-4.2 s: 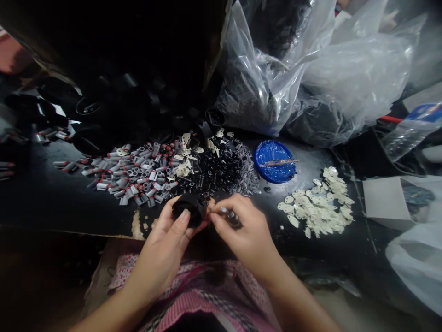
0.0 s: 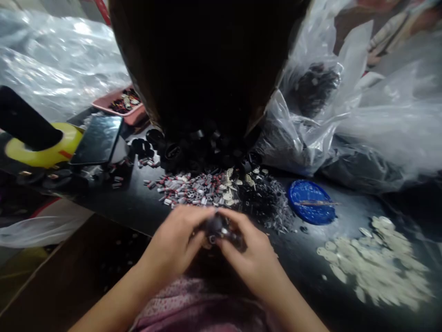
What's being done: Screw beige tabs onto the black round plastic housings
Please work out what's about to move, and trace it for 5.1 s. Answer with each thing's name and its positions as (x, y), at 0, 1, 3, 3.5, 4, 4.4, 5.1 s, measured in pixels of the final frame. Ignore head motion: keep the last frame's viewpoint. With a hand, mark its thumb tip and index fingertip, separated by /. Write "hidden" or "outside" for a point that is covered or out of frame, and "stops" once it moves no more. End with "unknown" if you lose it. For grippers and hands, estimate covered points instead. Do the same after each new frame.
small screwdriver: (232, 237) (240, 227) (356, 215) (349, 215) (362, 221) (309, 235) (289, 262)
black round plastic housing: (211, 227) (208, 223) hidden hidden (242, 233) (255, 230) (253, 260)
left hand: (198, 223)/(205, 204) (209, 221)/(212, 212) unknown
right hand: (223, 240)/(216, 219) (227, 224)/(221, 222) (346, 216)/(348, 220) (339, 213)/(338, 214) (341, 215)/(338, 221) (289, 229)/(290, 233) (274, 265)/(268, 263)

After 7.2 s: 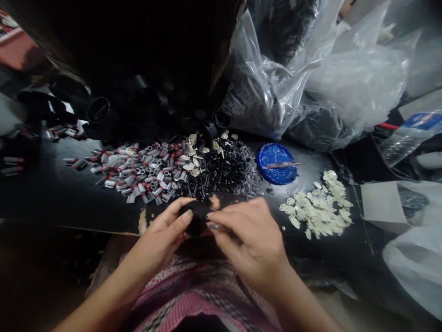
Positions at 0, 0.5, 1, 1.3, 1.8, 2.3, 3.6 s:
small screwdriver: (221, 228) (214, 220) (234, 199) (231, 192) (232, 214) (226, 221) (212, 209)
black round plastic housing: (195, 219) (188, 215) (195, 214) (198, 213) (195, 209) (210, 208) (181, 194)
left hand: (195, 211)/(199, 206) (186, 208)/(190, 203) unknown
right hand: (215, 223)/(208, 221) (216, 236)/(203, 220) (229, 208)/(225, 206) (230, 190)/(230, 194) (218, 212)/(218, 215) (221, 213)/(215, 218) (202, 211)/(200, 212)

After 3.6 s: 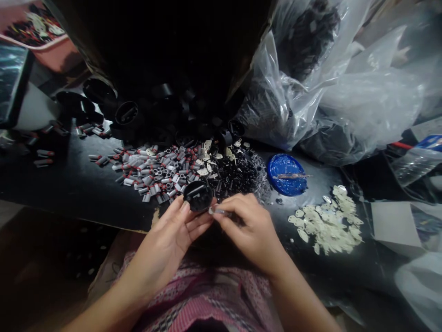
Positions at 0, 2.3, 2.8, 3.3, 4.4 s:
small screwdriver: (227, 214) (214, 236) (211, 235) (208, 218) (217, 215)
black round plastic housing: (126, 113) (126, 113) (102, 144) (182, 220) (178, 213)
left hand: (192, 201)/(199, 194) (65, 170)/(77, 157) (110, 148)/(108, 139) (182, 227)/(186, 206) (178, 211)/(182, 206)
right hand: (216, 215)/(215, 216) (192, 236)/(189, 245) (192, 237)/(190, 247) (193, 225)/(188, 216) (206, 215)/(202, 211)

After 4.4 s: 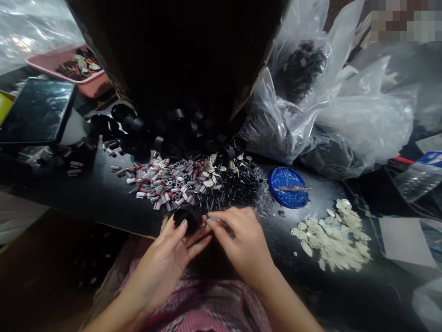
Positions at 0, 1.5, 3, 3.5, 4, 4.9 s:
small screwdriver: (221, 223) (216, 197) (325, 211) (317, 193) (323, 200) (283, 228)
black round plastic housing: (186, 219) (189, 205) hidden hidden (229, 214) (252, 222)
left hand: (187, 217)/(190, 213) (187, 203)/(191, 198) unknown
right hand: (212, 223)/(207, 219) (213, 198)/(215, 197) (304, 203)/(304, 205) (312, 190)/(310, 190) (311, 194)/(310, 199) (265, 229)/(264, 223)

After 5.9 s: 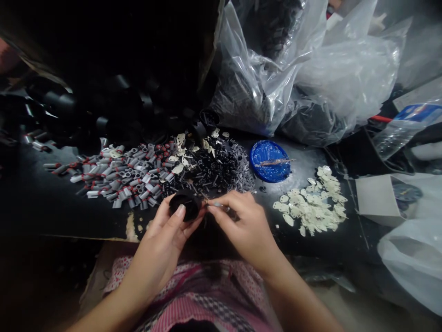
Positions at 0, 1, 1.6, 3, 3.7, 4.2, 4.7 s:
small screwdriver: (224, 208) (221, 231) (218, 225) (233, 216) (221, 218) (298, 207) (229, 223)
black round plastic housing: (185, 206) (192, 222) (186, 219) (194, 201) (208, 214) (212, 211) (196, 203)
beige tab: hidden hidden hidden hidden hidden (289, 199) (209, 218)
left hand: (186, 202)/(188, 195) (190, 213)/(196, 210) (183, 212)/(189, 207) (194, 209)/(195, 197) (211, 220)/(208, 206) (204, 212)/(204, 201) (189, 206)/(197, 198)
right hand: (210, 208)/(207, 208) (209, 225)/(203, 226) (214, 234)/(201, 220) (215, 213)/(214, 215) (218, 218)/(215, 220) (287, 201)/(285, 205) (213, 221)/(212, 221)

